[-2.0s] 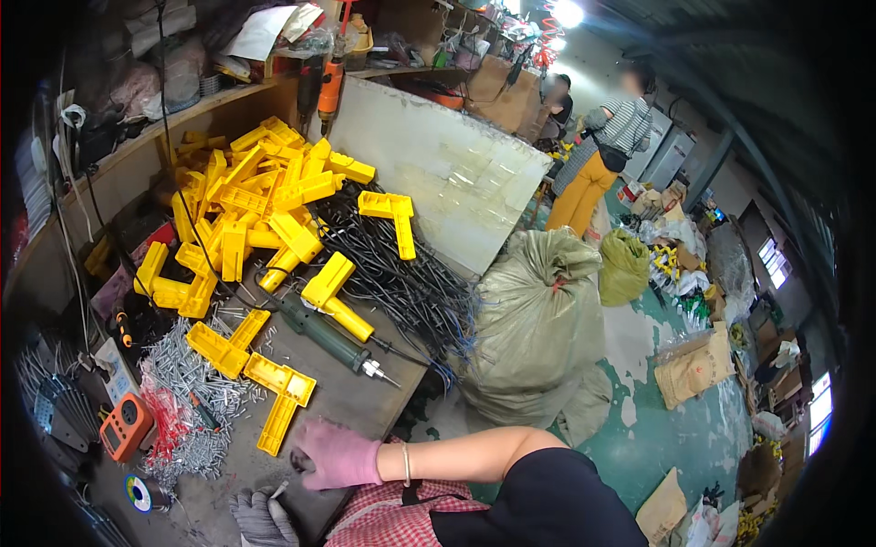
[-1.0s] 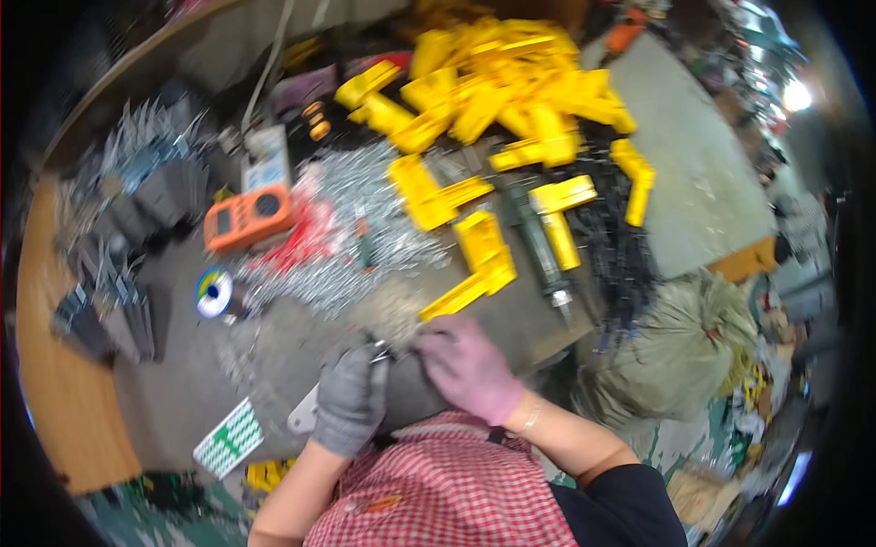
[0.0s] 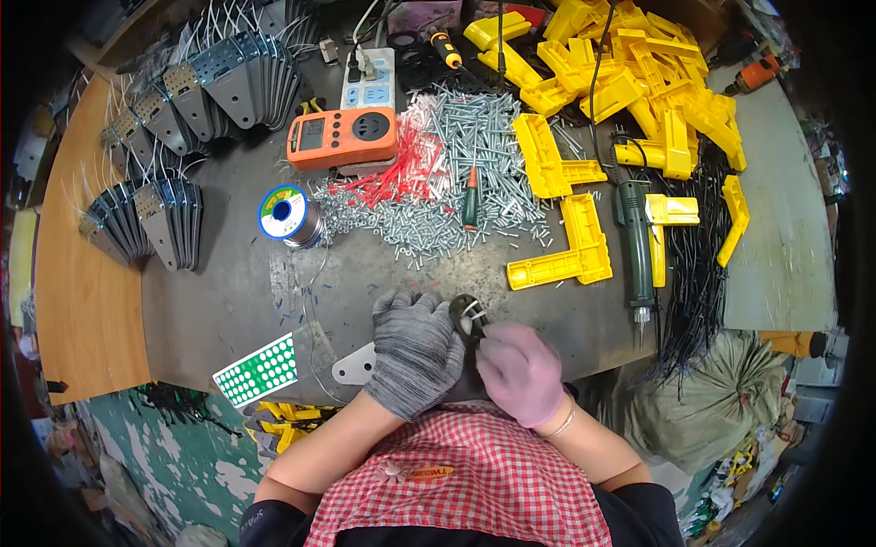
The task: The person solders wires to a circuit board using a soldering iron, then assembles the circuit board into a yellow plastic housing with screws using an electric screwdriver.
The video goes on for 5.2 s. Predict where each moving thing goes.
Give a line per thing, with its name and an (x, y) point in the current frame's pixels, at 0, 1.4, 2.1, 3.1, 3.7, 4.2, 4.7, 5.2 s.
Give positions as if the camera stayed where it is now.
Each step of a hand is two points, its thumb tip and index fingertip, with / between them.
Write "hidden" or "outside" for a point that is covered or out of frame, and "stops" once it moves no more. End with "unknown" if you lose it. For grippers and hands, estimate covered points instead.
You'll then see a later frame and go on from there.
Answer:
yellow plastic housing half: (576, 252) (477, 297) (389, 226) hidden (406, 223) (411, 264) (455, 283) (457, 272)
gray metal heating plate with white leads: (361, 365) (419, 349) stops
black spacer ring: (465, 317) (454, 337) stops
long silver screw: hidden hidden hidden hidden (548, 299) (539, 287) (527, 273) (513, 255)
left hand: (458, 331)/(443, 314) (434, 324)/(427, 265) (376, 268)/(362, 230) (520, 251)/(513, 215) (409, 275)/(393, 236) (411, 298)/(396, 265) (437, 329)/(421, 288) (447, 314)/(423, 284)
right hand: (482, 360)/(481, 352) (494, 320)/(484, 272) (483, 205)/(480, 205) (462, 205)/(465, 198) (565, 310)/(567, 303) (523, 253)/(529, 248) (485, 272)/(483, 255) (507, 265)/(509, 249)

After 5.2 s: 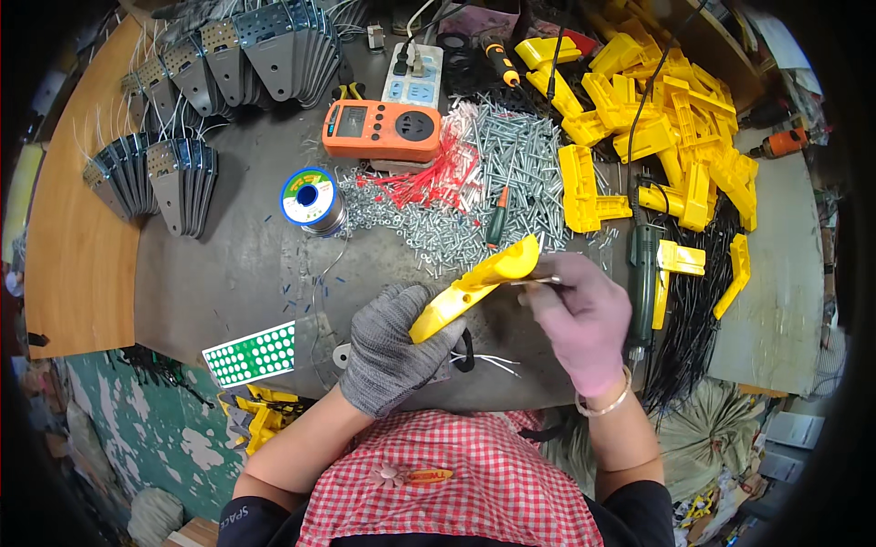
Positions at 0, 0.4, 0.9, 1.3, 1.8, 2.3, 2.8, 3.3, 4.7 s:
yellow plastic housing half: (475, 287) (498, 276) (529, 293) (498, 336) (484, 329) (473, 332) (479, 328) (476, 331) (465, 324)
gray metal heating plate with white leads: (348, 357) (348, 357) (370, 355) (359, 355) (357, 346) (353, 346) (355, 344) (354, 345) (392, 348)
black spacer ring: (465, 351) (466, 355) (467, 359) (449, 359) hidden hidden hidden hidden (433, 346)
dark green electric screwdriver: (642, 283) (642, 283) (642, 283) (642, 283) (642, 283) (642, 283) (639, 311) (605, 313) (599, 302)
long silver screw: (535, 280) (491, 299) hidden hidden hidden hidden hidden hidden hidden
left hand: (459, 327)/(440, 293) (472, 324)/(457, 294) (477, 383)/(483, 295) (454, 383)/(453, 305) (456, 378)/(469, 297) (436, 377)/(459, 312) (444, 377)/(464, 307) (446, 380)/(458, 311) (394, 270)/(395, 260)
right hand: (528, 290)/(532, 274) (479, 316)/(496, 299) (565, 331)/(565, 307) (524, 366)/(523, 339) (514, 365)/(511, 337) (618, 294)/(641, 263) (665, 291)/(652, 263) (641, 301)/(631, 273) (636, 288)/(622, 257)

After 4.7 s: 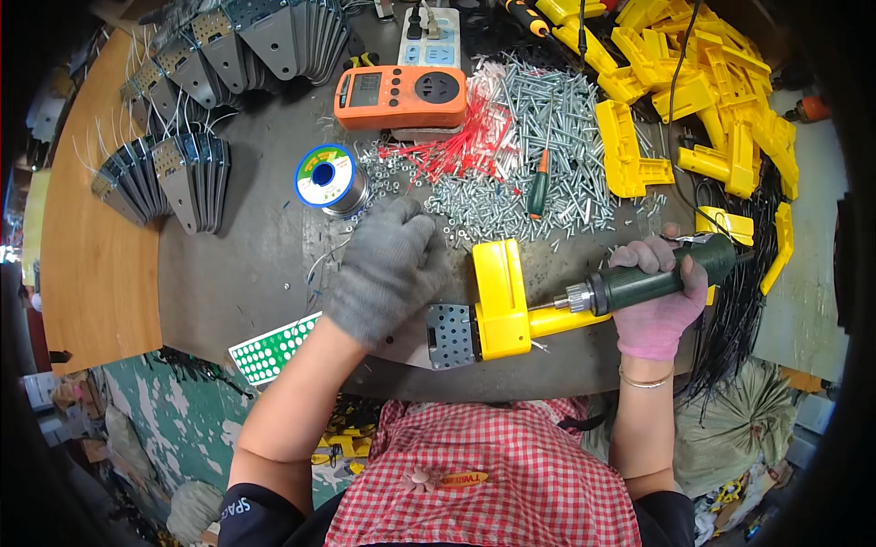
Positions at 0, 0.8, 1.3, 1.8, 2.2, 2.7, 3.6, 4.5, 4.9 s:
gray metal heating plate with white leads: (430, 336) (430, 341) (431, 342) (432, 343) (366, 340) (399, 334) (399, 334) (394, 318) (393, 319)
black spacer ring: (475, 332) (474, 333) (473, 334) (473, 334) (467, 333) (460, 332) stops
dark green electric screwdriver: (654, 279) (644, 281) (644, 282) (645, 284) (641, 282) (671, 305) hidden (649, 343) (647, 342)
left hand: (429, 250)/(429, 239) (453, 335)/(451, 321) (454, 333)/(450, 320) (453, 333)/(451, 321) (457, 335)/(460, 325) (289, 287)/(285, 279) (286, 294)/(280, 290) (445, 356)/(442, 342) (445, 362)/(441, 353)
right hand: (693, 263)/(677, 228) (693, 266)/(681, 239) (695, 267)/(681, 239) (697, 268)/(682, 239) (699, 263)/(684, 234) (723, 293)/(706, 255) unknown

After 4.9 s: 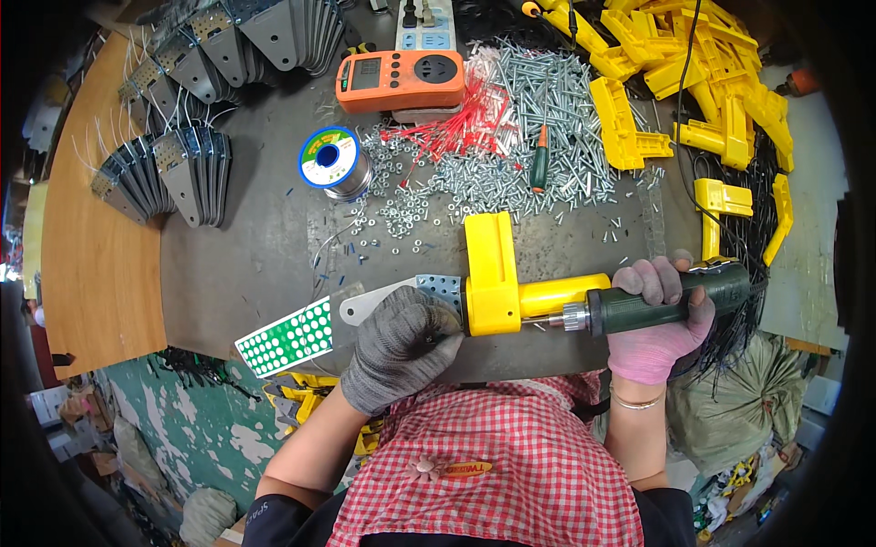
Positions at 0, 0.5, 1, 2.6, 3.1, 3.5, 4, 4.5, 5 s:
yellow plastic housing half: (501, 283) (502, 283) (530, 330) (508, 296) (505, 312) stops
gray metal heating plate with white leads: (401, 297) (435, 315) (455, 348) (415, 299) (431, 304) stops
dark green electric screwdriver: (658, 301) (666, 300) (691, 184) (670, 134) stops
black power cord: hidden hidden hidden (686, 282) (705, 240) (702, 237) (695, 235) (692, 238) (692, 242)
left hand: (455, 340)/(451, 329) (437, 325)/(429, 275) (463, 371)/(459, 334) (450, 331)/(441, 307) (496, 202)/(495, 184) (462, 186)/(472, 167) (487, 170)/(477, 144) (477, 156)/(479, 141) (472, 193)/(472, 185)
right hand: (707, 296)/(692, 262) (711, 295)/(694, 254) (679, 214)/(705, 187) (573, 390)/(560, 380) (576, 214)/(568, 208) (533, 206)/(532, 199) (529, 246)/(528, 247) (535, 235)/(530, 238) (541, 237)/(537, 242)

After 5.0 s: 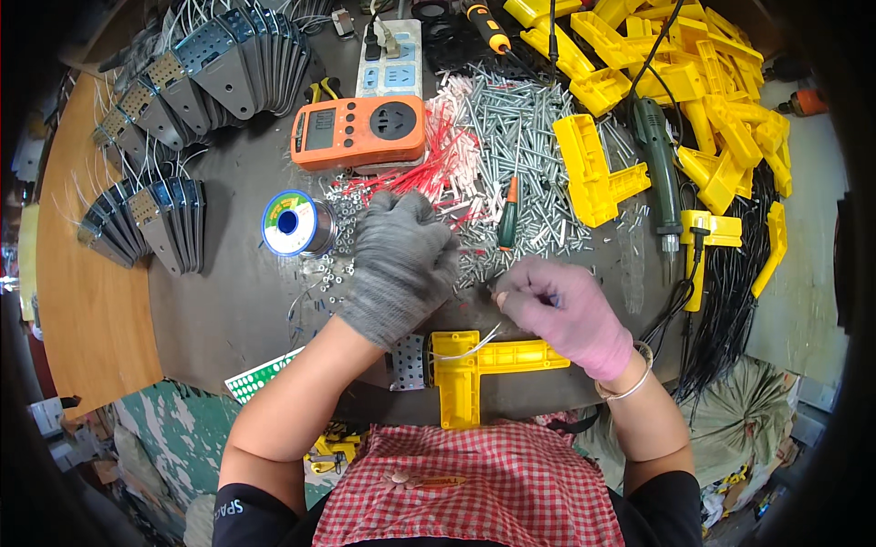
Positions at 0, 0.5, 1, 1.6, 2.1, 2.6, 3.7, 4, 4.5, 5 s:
black power cord: (667, 309) (664, 318) (662, 320) (663, 317) (662, 318) (665, 319) (697, 341) (681, 339) (672, 322) (674, 317)
left hand: (440, 245)/(440, 239) (480, 316)/(476, 293) (469, 328)/(475, 303) (477, 340)/(488, 317) (474, 346)/(483, 325) (473, 337)/(486, 322) (442, 306)/(442, 281) (486, 326)/(488, 298) (478, 333)/(479, 310) (486, 351)/(494, 326)
right hand: (506, 300)/(503, 303) (504, 300)/(503, 296) (511, 319)/(509, 319) (516, 341)/(519, 339) (509, 335)/(497, 326) (509, 334)/(507, 315) (481, 300)/(478, 297) (507, 310)/(508, 316) (509, 337)/(515, 336) (505, 339)/(500, 335)

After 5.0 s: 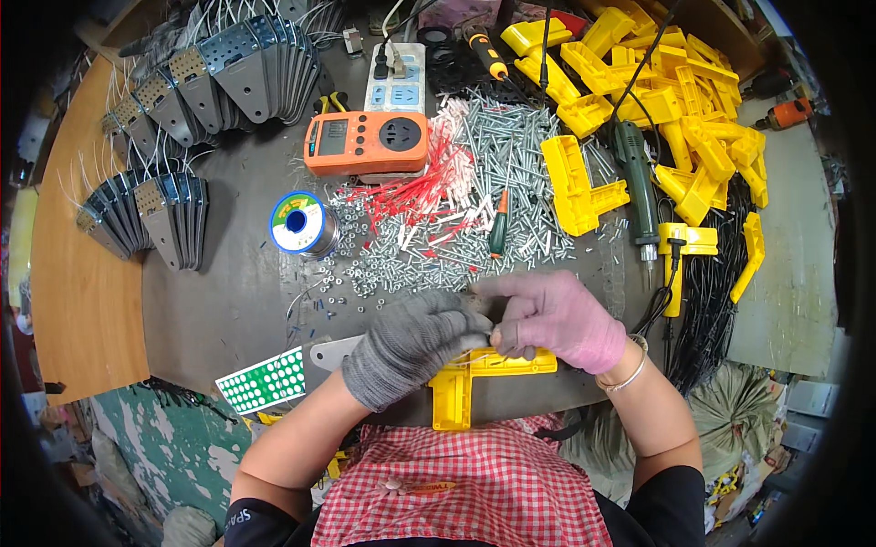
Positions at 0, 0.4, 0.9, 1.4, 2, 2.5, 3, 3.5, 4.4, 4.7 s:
thin red wire: hidden hidden hidden hidden hidden (474, 266) (484, 277) (461, 315) hidden hidden
left hand: (477, 349)/(485, 325) (479, 343)/(487, 316) (439, 350)/(448, 307) (443, 379)/(441, 362) (443, 268)/(440, 250) (444, 280)/(442, 270) (467, 304)/(467, 285) (441, 361)/(440, 349) (470, 345)/(470, 327) (466, 350)/(463, 336)
right hand: (496, 335)/(491, 333) (513, 331)/(510, 336) (513, 338)/(507, 322) (478, 370)/(476, 348) (519, 286)/(519, 268) (473, 282)/(468, 276) (485, 290)/(482, 281) (489, 333)/(493, 319) (509, 324)/(507, 320) (508, 325)/(506, 320)

